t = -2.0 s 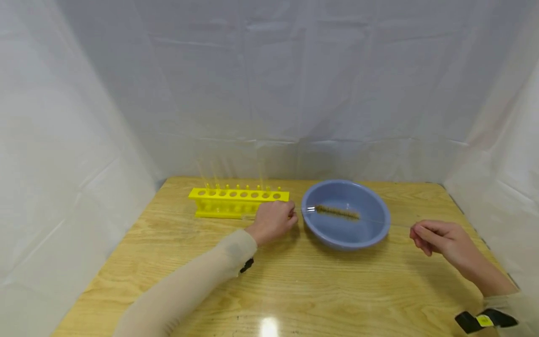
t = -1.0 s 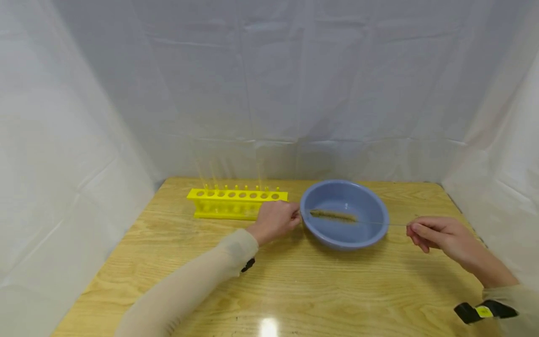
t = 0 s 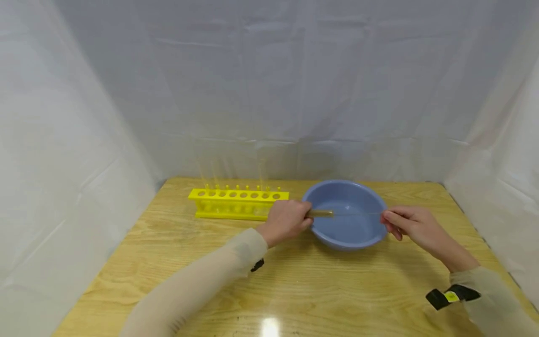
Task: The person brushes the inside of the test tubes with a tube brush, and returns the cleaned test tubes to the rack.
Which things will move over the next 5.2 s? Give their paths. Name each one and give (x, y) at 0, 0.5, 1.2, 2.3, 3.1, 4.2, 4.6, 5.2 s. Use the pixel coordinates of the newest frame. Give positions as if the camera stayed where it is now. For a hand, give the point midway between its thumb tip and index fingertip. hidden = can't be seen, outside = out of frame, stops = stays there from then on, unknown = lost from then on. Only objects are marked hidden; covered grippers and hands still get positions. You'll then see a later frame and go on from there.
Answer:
wire-handled tube brush: (328, 213) (307, 213) (303, 214) (302, 216) stops
left hand: (300, 217) (307, 217) (308, 217) (307, 219) (308, 220) stops
right hand: (372, 217) (349, 217) (346, 216) (346, 217) (347, 219) (344, 224) (346, 227) (352, 222)

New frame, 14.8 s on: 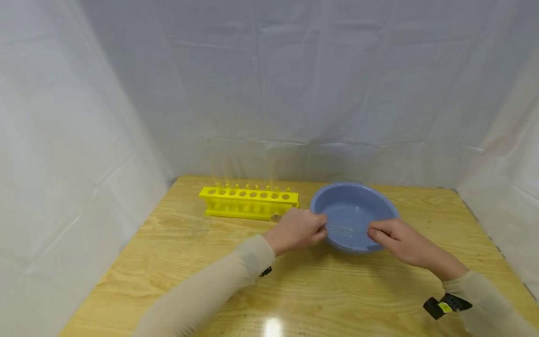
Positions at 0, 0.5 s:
wire-handled tube brush: (312, 224) (332, 224)
clear glass test tube: (311, 224) (297, 221)
left hand: (312, 227) (301, 224)
right hand: (364, 235) (386, 231)

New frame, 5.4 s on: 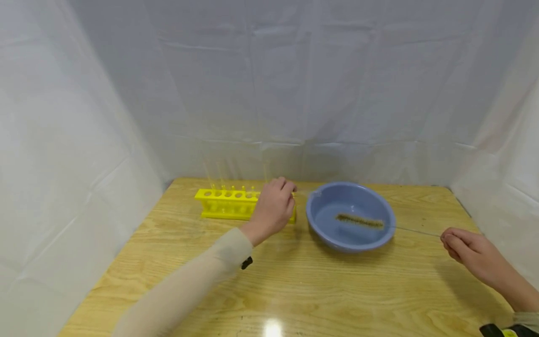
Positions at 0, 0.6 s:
clear glass test tube: (285, 187) (250, 172)
left hand: (285, 193) (251, 170)

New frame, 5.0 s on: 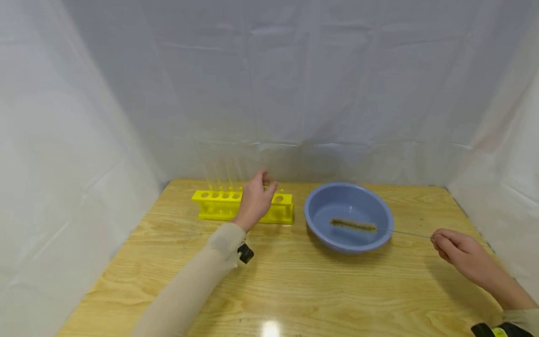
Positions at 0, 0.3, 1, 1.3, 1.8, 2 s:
clear glass test tube: (265, 179) (265, 179) (266, 180) (265, 179) (260, 170) (259, 162)

